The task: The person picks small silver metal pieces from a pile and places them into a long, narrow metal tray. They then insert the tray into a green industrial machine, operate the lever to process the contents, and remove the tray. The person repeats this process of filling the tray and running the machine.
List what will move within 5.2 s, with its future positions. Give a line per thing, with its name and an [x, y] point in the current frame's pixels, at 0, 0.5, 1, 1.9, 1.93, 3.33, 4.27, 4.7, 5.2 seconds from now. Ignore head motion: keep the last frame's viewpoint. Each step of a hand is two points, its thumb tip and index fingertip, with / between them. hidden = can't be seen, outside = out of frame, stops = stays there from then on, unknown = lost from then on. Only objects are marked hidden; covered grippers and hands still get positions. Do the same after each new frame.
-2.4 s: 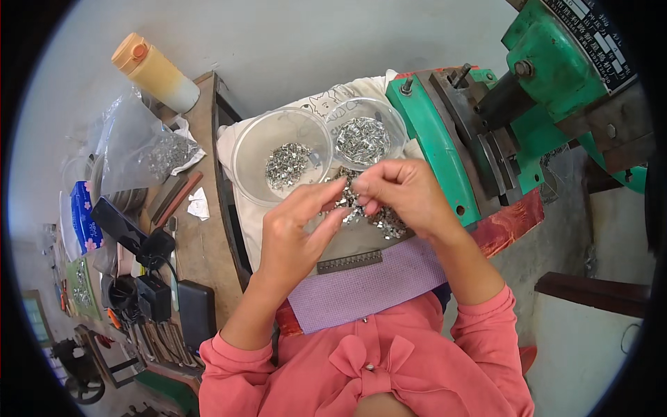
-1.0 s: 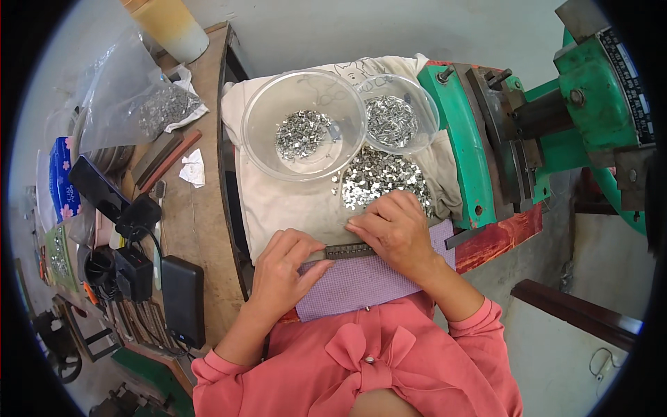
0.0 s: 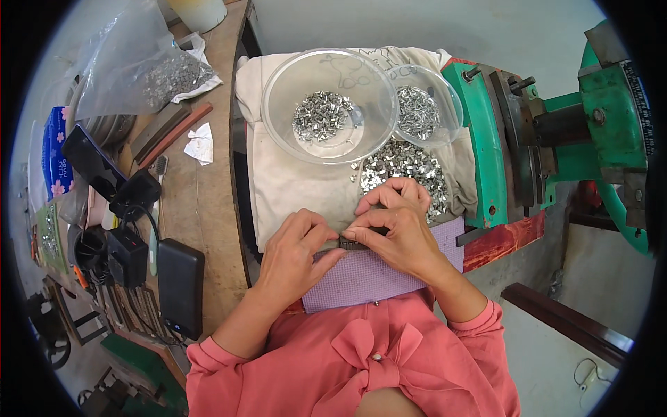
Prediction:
long narrow slotted metal tray: [354, 243] [350, 244] [353, 244] [355, 243] [356, 242] [362, 241] stops
right hand: [349, 237]/[355, 229] [345, 240]/[352, 230] [354, 241]/[357, 231] [359, 240]/[365, 229] [362, 239]/[368, 229] [378, 239]/[386, 230] [384, 238]/[387, 229] stops

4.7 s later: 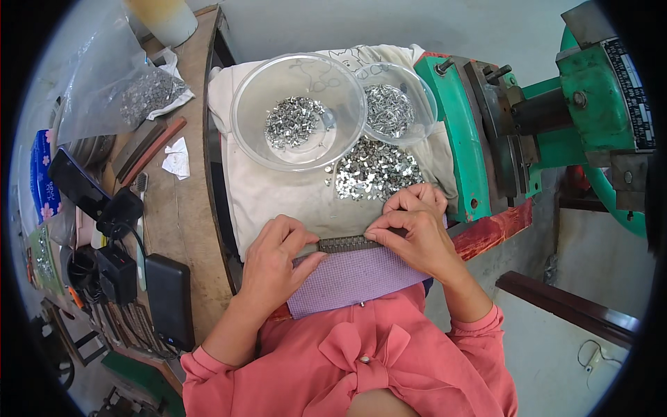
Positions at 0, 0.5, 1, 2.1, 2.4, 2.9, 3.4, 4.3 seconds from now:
right hand: [371, 238]/[374, 230] [368, 240]/[370, 229] [370, 240]/[374, 231] [387, 238]/[390, 230] [393, 233]/[398, 230] [410, 110]/[415, 110] [398, 221]/[401, 211] [376, 252]/[375, 242]

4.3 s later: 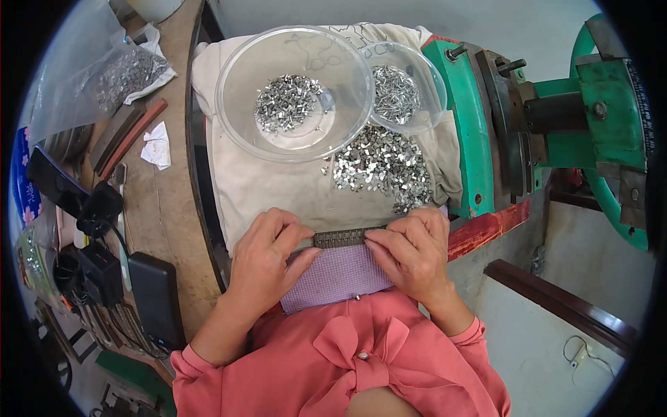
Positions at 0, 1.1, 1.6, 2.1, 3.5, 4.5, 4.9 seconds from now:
flat dark metal cover bar: hidden [450, 247] [449, 224] [452, 228] [450, 229] [461, 232] [461, 232]
right hand: [374, 245]/[374, 236] [430, 239]/[441, 226] [448, 240]/[461, 217] [459, 239]/[466, 222] [455, 240]/[463, 224] [430, 241]/[436, 232] [416, 246]/[421, 238]

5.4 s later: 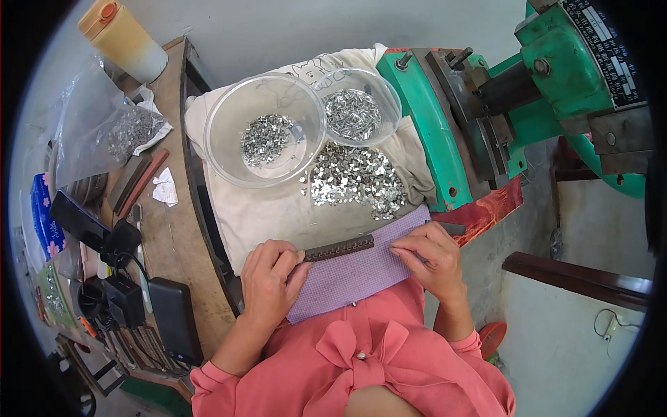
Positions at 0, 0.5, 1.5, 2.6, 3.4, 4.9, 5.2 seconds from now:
long narrow slotted metal tray: [339, 249] [339, 248] [308, 257] [332, 249] [330, 250] [341, 246] [339, 245]
right hand: [395, 251]/[397, 244] [385, 253]/[386, 244] [322, 259]/[323, 254] [322, 226]/[319, 221] [322, 235]/[321, 227] [433, 242]/[440, 223] [449, 239]/[454, 223]

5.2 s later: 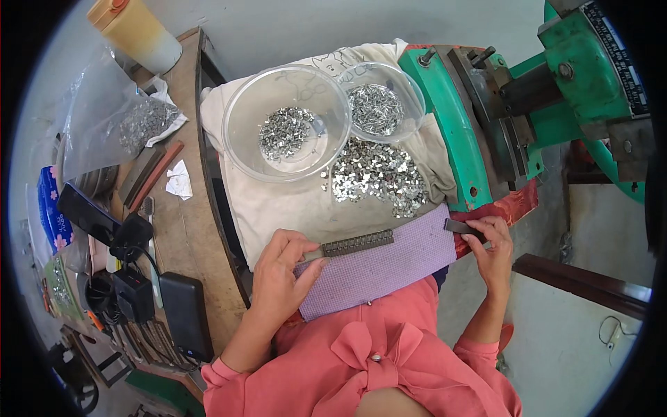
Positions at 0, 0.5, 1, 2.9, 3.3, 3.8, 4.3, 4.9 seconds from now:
long narrow slotted metal tray: [357, 243] [348, 246] [344, 251] [532, 178] [529, 205] [504, 145] [502, 142] [504, 139]
flat dark metal cover bar: [463, 228] [383, 244] [347, 247] [538, 176] [534, 204] [508, 143] stops
left hand: [319, 264]/[312, 248] [313, 253]/[307, 255] [321, 257]/[310, 257] [506, 154]/[511, 147] [510, 172]/[511, 167] [496, 189]/[515, 165] [495, 191]/[512, 172] [494, 191]/[512, 170]
right hand: [466, 239]/[471, 223] [399, 252]/[401, 235] [366, 255]/[363, 240] [518, 198]/[534, 191] [514, 215]/[528, 209] [508, 191]/[516, 178] [512, 155]/[512, 146] [513, 144]/[505, 138]

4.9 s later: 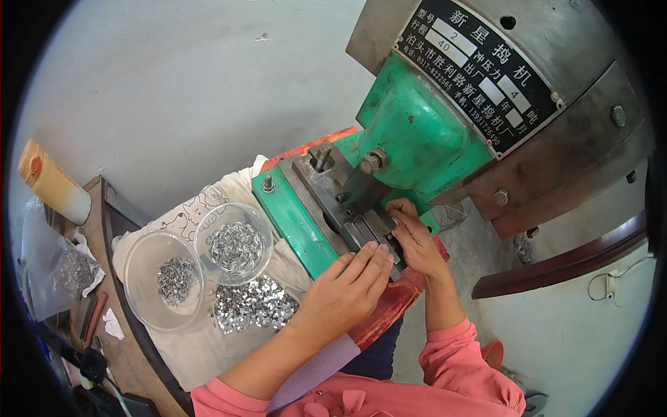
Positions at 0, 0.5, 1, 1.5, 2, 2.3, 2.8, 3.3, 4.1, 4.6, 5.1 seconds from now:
long narrow slotted metal tray: [367, 234] [373, 248] [371, 249] [362, 252] [361, 250] [356, 231] [350, 214] [350, 214] [350, 213] [350, 213] [362, 243]
flat dark metal cover bar: [370, 231] [376, 246] [374, 247] [365, 250] [363, 248] [359, 229] [352, 212] [352, 212] [352, 210] [353, 210] [365, 240]
left hand: [372, 285]/[386, 259] [379, 290]/[360, 238] [393, 280]/[344, 211] [375, 282]/[341, 220] [375, 277]/[341, 222] [369, 258]/[337, 204] [361, 240]/[328, 184] [362, 239]/[329, 184] [363, 239]/[330, 184] [361, 236]/[329, 182] [369, 266]/[341, 209]
right hand: [390, 224]/[383, 219] [391, 221]/[380, 221] [390, 221]/[382, 222] [505, 230]/[516, 212] [590, 170]/[593, 159] unknown

